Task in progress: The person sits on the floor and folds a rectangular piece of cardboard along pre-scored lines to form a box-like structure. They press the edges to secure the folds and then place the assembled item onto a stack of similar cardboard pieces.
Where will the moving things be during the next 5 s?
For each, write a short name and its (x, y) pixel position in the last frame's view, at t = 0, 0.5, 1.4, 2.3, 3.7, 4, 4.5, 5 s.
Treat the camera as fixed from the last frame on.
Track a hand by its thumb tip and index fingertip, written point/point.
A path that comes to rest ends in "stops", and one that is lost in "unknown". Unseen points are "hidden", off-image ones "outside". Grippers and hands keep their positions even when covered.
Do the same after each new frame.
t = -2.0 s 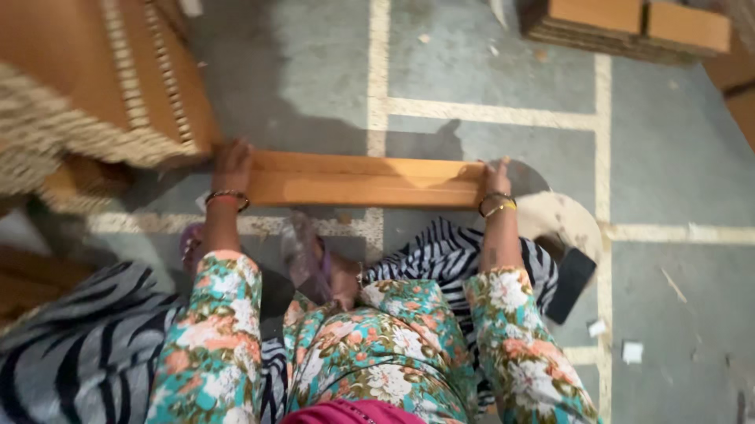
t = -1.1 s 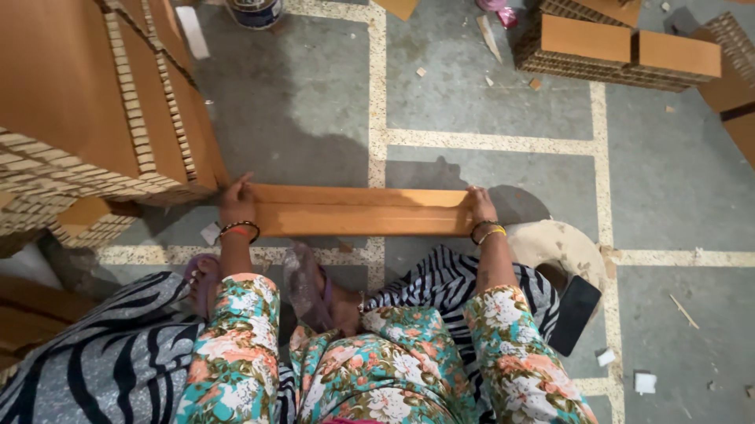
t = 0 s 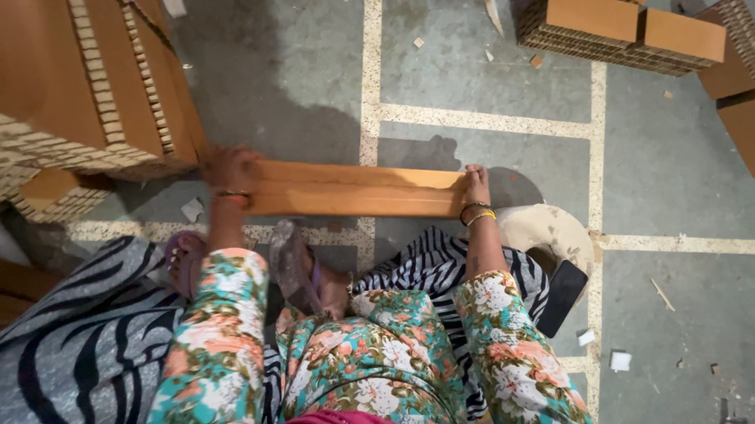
left hand: (251, 164)/(257, 163) (364, 216)/(362, 159) (359, 210)/(369, 165) (289, 218)/(281, 160) (354, 194)/(354, 164) (355, 197)/(354, 164) (290, 189)/(273, 157) (243, 173)/(246, 160)
right hand: (472, 168)/(468, 166) (377, 217)/(390, 157) (383, 212)/(380, 158) (419, 215)/(429, 160) (358, 210)/(361, 155) (362, 213)/(365, 164) (406, 188)/(419, 156) (444, 173)/(446, 165)

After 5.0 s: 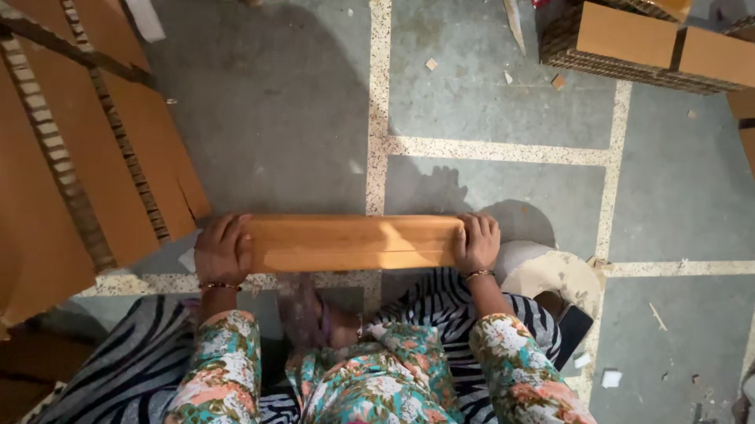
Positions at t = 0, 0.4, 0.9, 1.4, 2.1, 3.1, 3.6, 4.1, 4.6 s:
left hand: (245, 234)/(247, 217) (252, 233)/(246, 215) (368, 225)/(360, 215) (368, 218)/(359, 214) (252, 213)/(246, 211) (366, 221)/(356, 211) (364, 223)/(357, 217) (239, 207)/(231, 206) (233, 209)/(228, 214)
right hand: (459, 227)/(460, 217) (457, 224)/(462, 216) (366, 229)/(371, 218) (369, 222)/(372, 213) (479, 211)/(474, 211) (368, 215)/(369, 205) (365, 219)/(365, 207) (460, 206)/(465, 202) (505, 211)/(497, 215)

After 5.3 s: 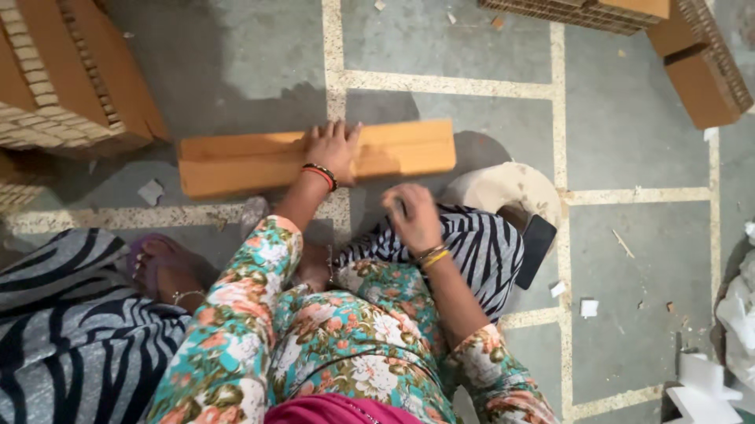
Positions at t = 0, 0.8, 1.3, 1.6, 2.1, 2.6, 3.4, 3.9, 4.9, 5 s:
long folded brown cardboard piece: (319, 158) (323, 127) (325, 138) (316, 153) stops
left hand: (357, 179)/(361, 117) (305, 142)/(315, 155) (212, 112)/(186, 100) (228, 122)/(191, 103) (241, 133)/(228, 120) (267, 138)/(256, 127) (352, 129)/(339, 126) (286, 144)/(270, 125) (226, 139)/(219, 126) (237, 147)/(221, 128)
right hand: (386, 202)/(390, 196) (373, 169)/(396, 118) (451, 135)/(459, 138) (439, 132)/(458, 134) (446, 128)/(449, 135) (389, 136)/(398, 117) (348, 138)/(351, 132) (380, 142)/(383, 124) (407, 136)/(411, 128) (396, 136)/(401, 126)

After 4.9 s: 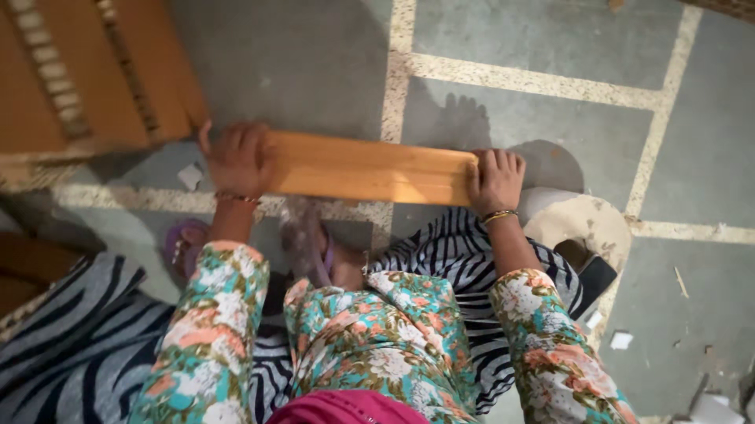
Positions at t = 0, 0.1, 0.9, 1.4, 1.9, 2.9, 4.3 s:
left hand: (267, 142)/(261, 127) (278, 151)/(262, 129) (382, 158)/(369, 144) (317, 161)/(301, 132) (264, 145)/(256, 121) (389, 155)/(381, 137) (273, 139)/(265, 127)
right hand: (470, 162)/(476, 151) (457, 162)/(464, 149) (398, 155)/(400, 138) (465, 161)/(469, 148) (474, 152)/(476, 148) (387, 156)/(393, 138) (485, 156)/(488, 154)

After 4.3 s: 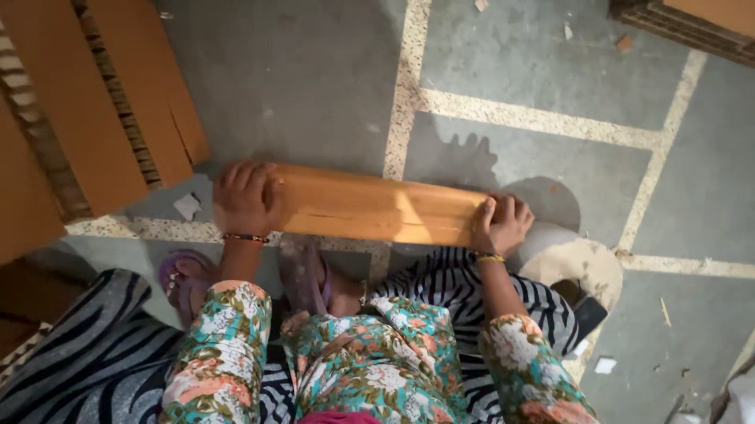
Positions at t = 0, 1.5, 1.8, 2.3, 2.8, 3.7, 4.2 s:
left hand: (278, 180)/(270, 168) (399, 194)/(390, 187) (395, 199)/(383, 189) (261, 168)/(255, 168) (262, 169)/(254, 170) (422, 197)/(412, 185) (417, 195)/(410, 182)
right hand: (489, 200)/(493, 197) (404, 193)/(402, 184) (405, 198)/(405, 186) (497, 199)/(499, 195) (497, 197)/(501, 194) (421, 194)/(424, 188) (421, 190)/(423, 186)

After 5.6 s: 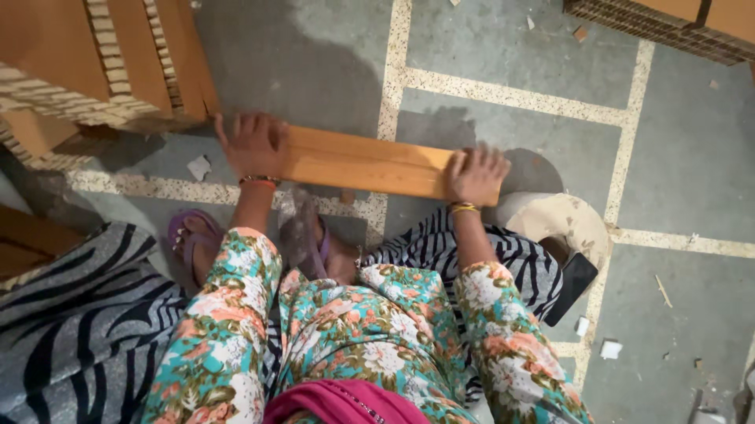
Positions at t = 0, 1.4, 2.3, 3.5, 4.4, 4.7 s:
left hand: (282, 126)/(270, 124) (254, 128)/(244, 115) (280, 141)/(270, 124) (386, 167)/(379, 134) (247, 119)/(247, 114) (296, 133)/(292, 117)
right hand: (456, 153)/(468, 150) (492, 149)/(495, 151) (475, 147)/(477, 147) (396, 147)/(408, 131) (487, 136)/(488, 143) (441, 141)/(448, 139)

